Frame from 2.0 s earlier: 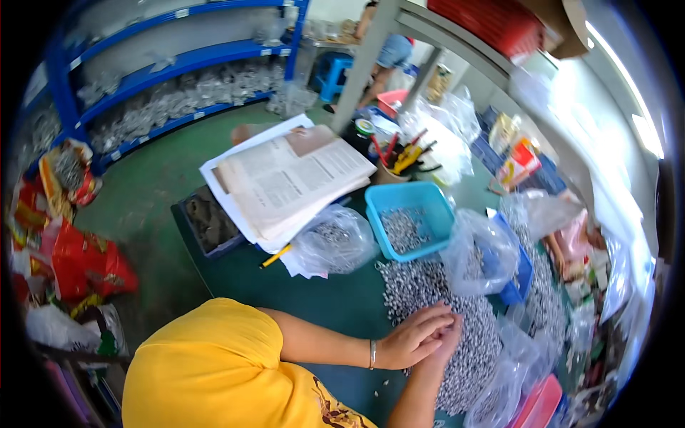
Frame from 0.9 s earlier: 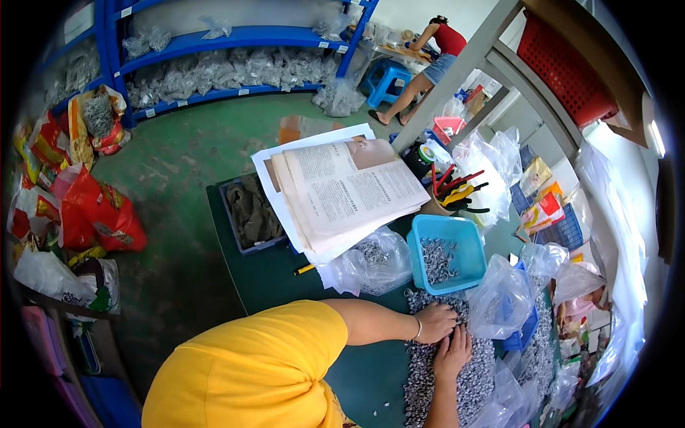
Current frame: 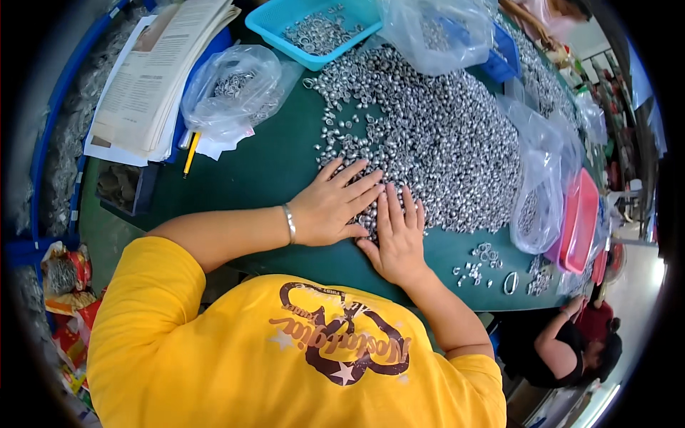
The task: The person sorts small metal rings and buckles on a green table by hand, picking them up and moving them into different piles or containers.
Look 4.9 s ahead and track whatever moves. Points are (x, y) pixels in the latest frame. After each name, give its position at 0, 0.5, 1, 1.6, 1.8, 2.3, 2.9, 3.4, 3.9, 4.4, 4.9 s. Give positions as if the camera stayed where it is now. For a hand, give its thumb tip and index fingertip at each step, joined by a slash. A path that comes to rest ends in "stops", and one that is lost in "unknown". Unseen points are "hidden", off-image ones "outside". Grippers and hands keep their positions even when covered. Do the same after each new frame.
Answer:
large pile of silver metal caps: (428, 144) (423, 146) (419, 148) (418, 154) stops
handful of silver metal caps: hidden hidden hidden (415, 224) (415, 228) (414, 239) (405, 264) (428, 276) (433, 267) (425, 258) (406, 269)
left hand: (362, 232)/(378, 188) (340, 199)/(340, 153) (350, 180)/(364, 161) (371, 194)/(368, 196) (385, 209)/(388, 205) (381, 214)/(394, 216) (368, 252)/(370, 244) (370, 253)/(377, 248) (367, 245)/(373, 236) (368, 218)/(368, 217) (367, 247)/(368, 242)
right hand: (362, 241)/(384, 196) (358, 225)/(380, 183) (421, 195)/(420, 181) (415, 227)/(415, 218) (418, 230)/(416, 219) (419, 235)/(413, 230) (398, 263)/(400, 259) (437, 267)/(431, 266) (424, 262)/(425, 259) (420, 250)/(424, 248) (394, 264)/(400, 258)

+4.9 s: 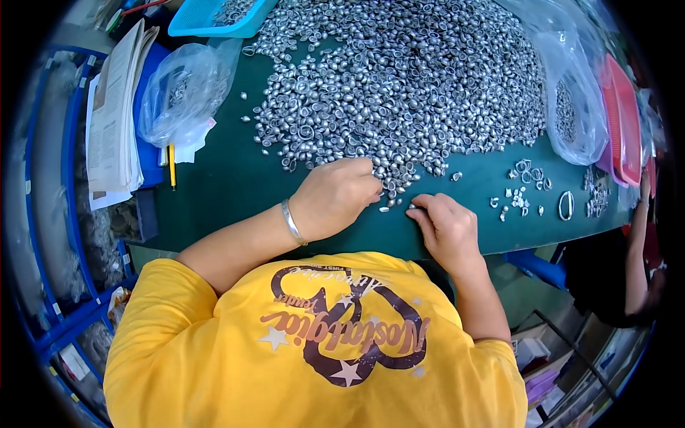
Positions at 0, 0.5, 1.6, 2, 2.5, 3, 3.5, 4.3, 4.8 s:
handful of silver metal caps: (430, 214) (414, 205) (418, 196) (418, 187) (414, 193) (405, 193) (415, 197) (431, 207) (402, 197)
left hand: (375, 198)/(374, 192) (364, 173)/(374, 168) (352, 167)/(362, 162) (348, 167)/(362, 162) (357, 182)/(366, 173) (365, 197)/(361, 181) (302, 61)/(305, 52) (257, 96)/(270, 81) (361, 190)/(359, 184)
right hand: (414, 210)/(419, 202) (400, 201)/(399, 195) (400, 189)/(404, 192) (414, 182)/(408, 178) (404, 187)/(394, 181) (392, 188)/(380, 180) (406, 188)/(400, 179) (420, 203)/(415, 193) (387, 189)/(386, 186)

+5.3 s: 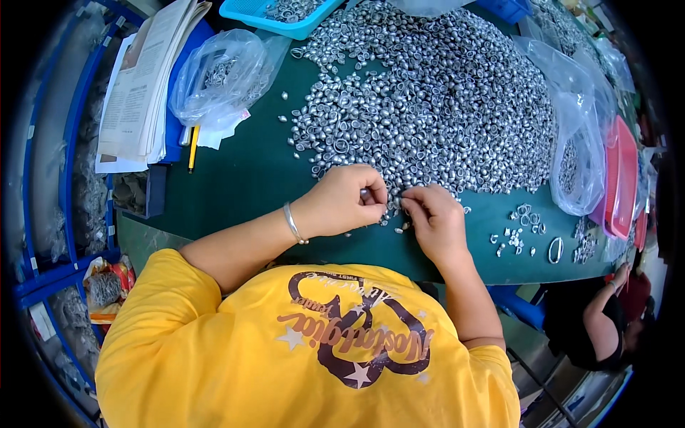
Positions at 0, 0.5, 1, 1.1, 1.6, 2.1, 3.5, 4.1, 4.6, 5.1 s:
handful of silver metal caps: (368, 196) (380, 208) (343, 188) (353, 189) (371, 203) (371, 199) (352, 195) (356, 206) (310, 180) (342, 200)
handful of silver metal caps: (422, 205) (431, 222) (414, 211) (411, 209) (412, 217) (437, 220) (396, 207) (418, 210) (396, 213) (397, 216)
left hand: (382, 207)/(382, 201) (381, 197)/(389, 199) (355, 186)/(359, 181) (370, 197)/(371, 192) (382, 202)/(385, 199) (377, 207)/(378, 200) (361, 199)/(359, 194) (357, 198)/(371, 192) (331, 186)/(333, 184) (353, 202)/(351, 193)
right hand: (408, 201)/(410, 194) (429, 200)/(422, 201) (402, 202)/(402, 200) (400, 201)/(399, 197) (399, 210)/(402, 202) (420, 218)/(414, 216) (384, 203)/(380, 192) (391, 217)/(389, 206) (381, 210)/(378, 203) (381, 211)/(383, 206)

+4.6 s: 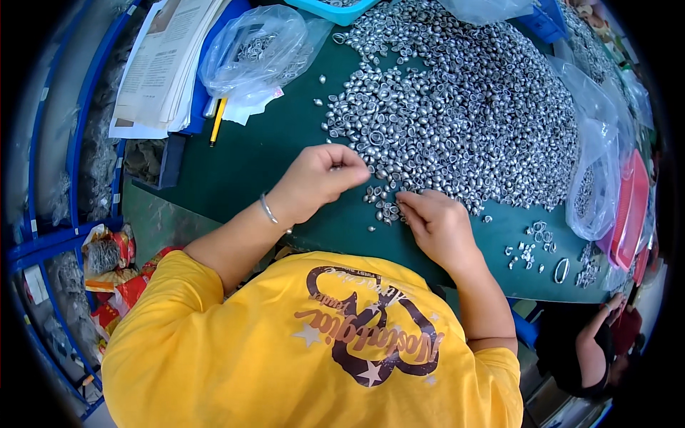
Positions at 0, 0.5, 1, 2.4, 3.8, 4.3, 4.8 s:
handful of silver metal caps: (340, 169) (369, 193) (370, 197) (347, 180) (357, 190) (359, 197) (358, 214)
handful of silver metal caps: (422, 213) (421, 217) (442, 225) (429, 221) (418, 211) (434, 225) (410, 236)
left hand: (361, 178)/(364, 176) (380, 196)/(378, 187) (393, 206)/(400, 204) (369, 188)/(371, 188) (370, 187)/(378, 189) (363, 199)/(379, 196) (368, 223)/(372, 213)
right hand: (407, 208)/(404, 201) (407, 209)/(409, 205) (412, 223)/(413, 212) (405, 218)/(403, 214) (406, 187)/(395, 199) (429, 211)/(416, 203) (391, 230)/(392, 223)

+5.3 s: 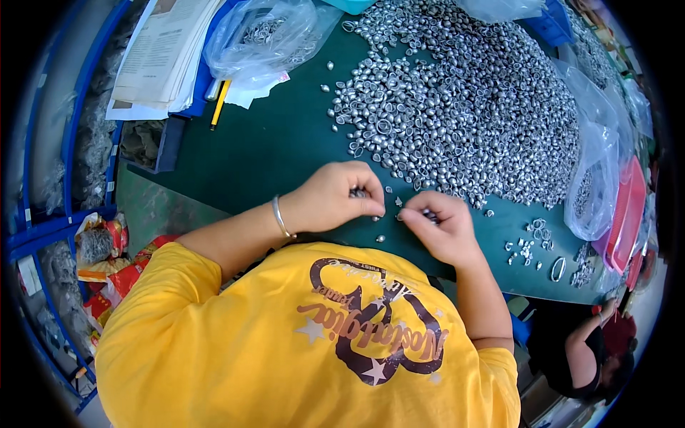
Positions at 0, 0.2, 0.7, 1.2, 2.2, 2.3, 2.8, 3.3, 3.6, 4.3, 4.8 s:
handful of silver metal caps: (359, 194) (359, 180) (363, 188) (388, 205) (393, 179) (393, 175) (416, 198) (415, 221) (410, 217) (400, 211) (410, 228)
handful of silver metal caps: (429, 216) (404, 222) (474, 237) (448, 234) (486, 247) (484, 268) (453, 231) (467, 251) (472, 255) (451, 224) (444, 251)
left hand: (377, 209)/(376, 202) (373, 174)/(380, 177) (378, 191)/(382, 191) (406, 217)/(406, 213) (408, 196)/(408, 193) (413, 196)/(414, 192) (431, 213)/(435, 207) (433, 209)/(446, 215) (429, 206)/(441, 212) (414, 201)/(424, 200) (424, 216)/(431, 213)
right hand: (406, 217)/(407, 216) (388, 218)/(388, 211) (478, 221)/(464, 227) (437, 223)/(438, 217) (468, 234)/(473, 232) (465, 254)/(471, 252) (442, 217)/(446, 211) (473, 229)/(464, 225) (477, 235)/(472, 231) (444, 213)/(448, 212) (449, 243)/(449, 233)

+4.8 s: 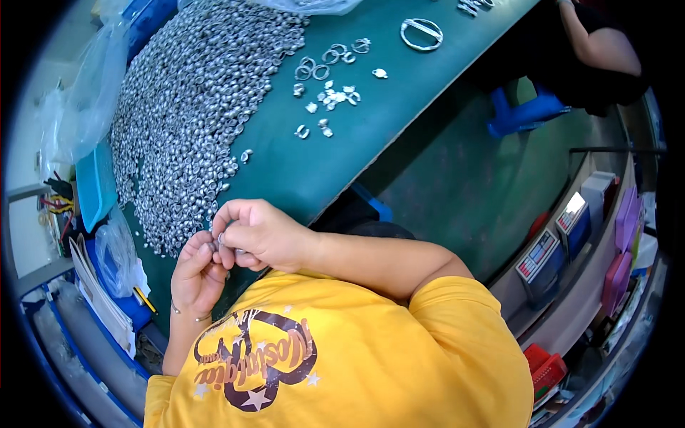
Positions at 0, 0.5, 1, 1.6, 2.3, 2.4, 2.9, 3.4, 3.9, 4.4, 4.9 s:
handful of silver metal caps: (208, 262) (216, 245) (206, 266) (216, 224) (177, 261) (179, 258) (206, 219) (187, 232) (190, 241) (180, 223) (83, 98)
handful of silver metal caps: (238, 242) (262, 232) (258, 235) (241, 199) (221, 208) (227, 200) (237, 191) (217, 195) (213, 206) (152, 233) (83, 98)
left hand: (206, 244)/(212, 232) (212, 233)/(219, 220) (197, 253)/(199, 245) (223, 218)/(217, 212) (171, 243)/(174, 239) (174, 241)/(178, 239) (212, 206)/(208, 202) (198, 228)/(196, 215) (183, 229)/(186, 217) (166, 202)/(165, 194) (62, 111)/(74, 98)
right hand: (224, 239)/(215, 235) (238, 215)/(228, 216) (249, 218)/(241, 220) (233, 203)/(225, 199) (211, 188)/(215, 207) (215, 187)/(219, 203) (227, 193)/(222, 188) (211, 208)/(203, 205) (204, 189)/(198, 206) (153, 233)/(140, 231) (217, 157)/(207, 155)

